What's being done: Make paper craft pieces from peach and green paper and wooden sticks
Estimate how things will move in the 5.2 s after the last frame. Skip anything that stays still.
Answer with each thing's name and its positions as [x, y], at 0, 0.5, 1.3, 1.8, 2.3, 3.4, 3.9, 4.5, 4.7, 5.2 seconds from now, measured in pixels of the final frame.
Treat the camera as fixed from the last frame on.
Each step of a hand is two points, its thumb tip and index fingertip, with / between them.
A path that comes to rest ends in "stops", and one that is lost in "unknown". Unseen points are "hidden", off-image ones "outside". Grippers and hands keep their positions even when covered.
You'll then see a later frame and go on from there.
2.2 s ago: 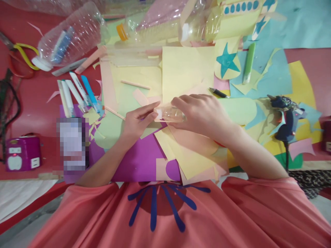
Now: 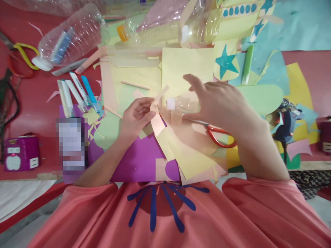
clear plastic bottle wrapped in green paper: [228, 102] [231, 66] stops
peach paper strip: [157, 112] [154, 107] [160, 110] [170, 116] [172, 115] [171, 118] stops
black pen: [219, 95] [219, 95] [220, 99] [221, 101] hidden [204, 112] [201, 115] [197, 118] stops
scissors with red and yellow handles: [209, 127] [209, 127] [205, 119] [214, 104] [220, 106] stops
left hand: [158, 113]/[152, 102] [152, 107]/[149, 99] [153, 114]/[156, 106] [162, 123]/[166, 110] [164, 126]/[166, 111] [169, 129]/[166, 112] stops
right hand: [181, 110]/[182, 83] [221, 77]/[220, 77] [194, 119]/[197, 113] [209, 107]/[208, 100] unknown

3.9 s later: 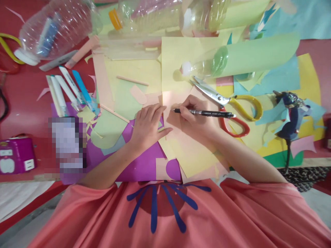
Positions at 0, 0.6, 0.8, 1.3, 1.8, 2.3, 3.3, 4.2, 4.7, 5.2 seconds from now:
black pen: [204, 113] [199, 116] [198, 118] [198, 119] [212, 108] [208, 109] [202, 116] [211, 110] [214, 108] [201, 123]
left hand: [170, 128]/[166, 109] [170, 128]/[166, 109] [170, 128]/[165, 109] [168, 127]/[166, 109] [169, 127]/[165, 109] [169, 127]/[165, 108] [169, 127]/[165, 109] [169, 127]/[165, 109] [168, 124]/[163, 104] [165, 125]/[164, 103]
right hand: [180, 108]/[188, 114] [175, 112]/[182, 117] [174, 113]/[180, 118] [173, 117]/[182, 121] [182, 107]/[192, 114] [182, 107]/[188, 113] [169, 121]/[186, 120] [182, 115]/[193, 119] [185, 103]/[186, 108] [170, 120]/[181, 122]

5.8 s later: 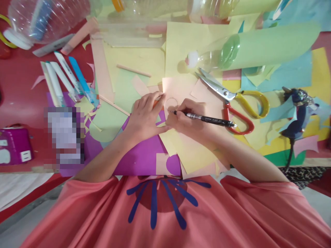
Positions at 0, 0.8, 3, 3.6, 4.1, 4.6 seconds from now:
black pen: [204, 118] hidden [216, 104] [213, 109] [217, 108] [217, 108]
left hand: [168, 125]/[167, 97] [165, 124]/[167, 97] [166, 120]/[167, 97] stops

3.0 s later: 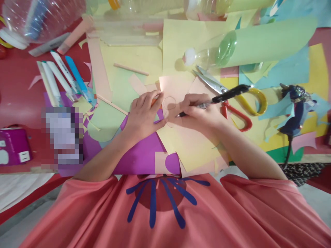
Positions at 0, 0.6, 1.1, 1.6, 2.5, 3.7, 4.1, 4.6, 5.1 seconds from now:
peach paper strip: [170, 103] [168, 102] [168, 102] [168, 102] [169, 102] [177, 118] stops
black pen: [213, 101] [211, 106] [215, 106] [215, 106] [212, 109] [211, 101] [209, 102] [207, 105] [205, 104]
left hand: [165, 118]/[166, 96] [164, 117]/[163, 93] [165, 117]/[163, 93] [163, 117]/[163, 93] [164, 117]/[163, 93] [171, 134]/[176, 125] [170, 134]/[177, 123] [170, 134]/[179, 121] [170, 134]/[181, 121]
right hand: [180, 109]/[189, 116] [182, 105]/[179, 111] [182, 106]/[188, 113] [183, 112]/[192, 116] [180, 115]/[189, 120] [177, 104]/[195, 110] [179, 103]/[194, 111] [175, 103]/[188, 109] [176, 97]/[185, 104]

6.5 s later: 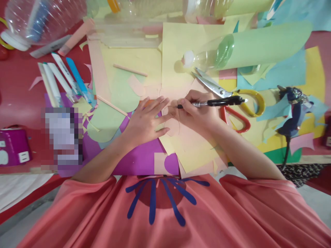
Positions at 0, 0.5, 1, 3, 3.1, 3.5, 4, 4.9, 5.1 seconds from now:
peach paper strip: [171, 110] [171, 110] [174, 117] [174, 118] [174, 118] [175, 119] [176, 116] [131, 91] [128, 91]
black pen: [211, 103] [211, 103] [221, 97] [224, 92] [220, 96] [203, 109] [195, 110] [179, 113] [179, 113]
left hand: [166, 126]/[173, 117] [167, 126]/[173, 117] [171, 133]/[176, 123] [172, 136]/[178, 124] [172, 136]/[178, 123] [170, 131]/[175, 116] [170, 123]/[167, 91] [156, 105]/[151, 110] [153, 106]/[149, 116]
right hand: [179, 103]/[192, 110] [179, 103]/[193, 110] [187, 91]/[199, 103] [184, 94]/[188, 106] unknown

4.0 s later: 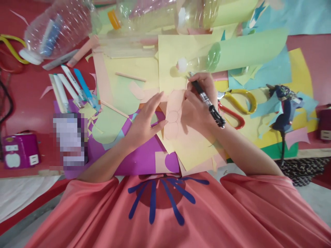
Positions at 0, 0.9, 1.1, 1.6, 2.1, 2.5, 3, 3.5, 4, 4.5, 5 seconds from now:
peach paper strip: [173, 116] [132, 95] [129, 95] [130, 102] [135, 106] [138, 109] [139, 110] [138, 103] [140, 96] [142, 95] [148, 99]
black pen: [191, 110] [176, 113] stops
scissors with red and yellow handles: [220, 97] [220, 97] [219, 98] [249, 110] [212, 131] [197, 138] [195, 137] [195, 136] [195, 137] [194, 137] [191, 137]
left hand: [168, 123]/[164, 94] [154, 107]/[150, 111] [151, 107]/[148, 117] [152, 108]/[152, 119] [156, 114]/[153, 126] [159, 119]/[157, 130] [160, 120]/[160, 131] [157, 116]/[158, 127] [156, 114]/[155, 126] [158, 114]/[152, 128] [164, 120]/[155, 132]

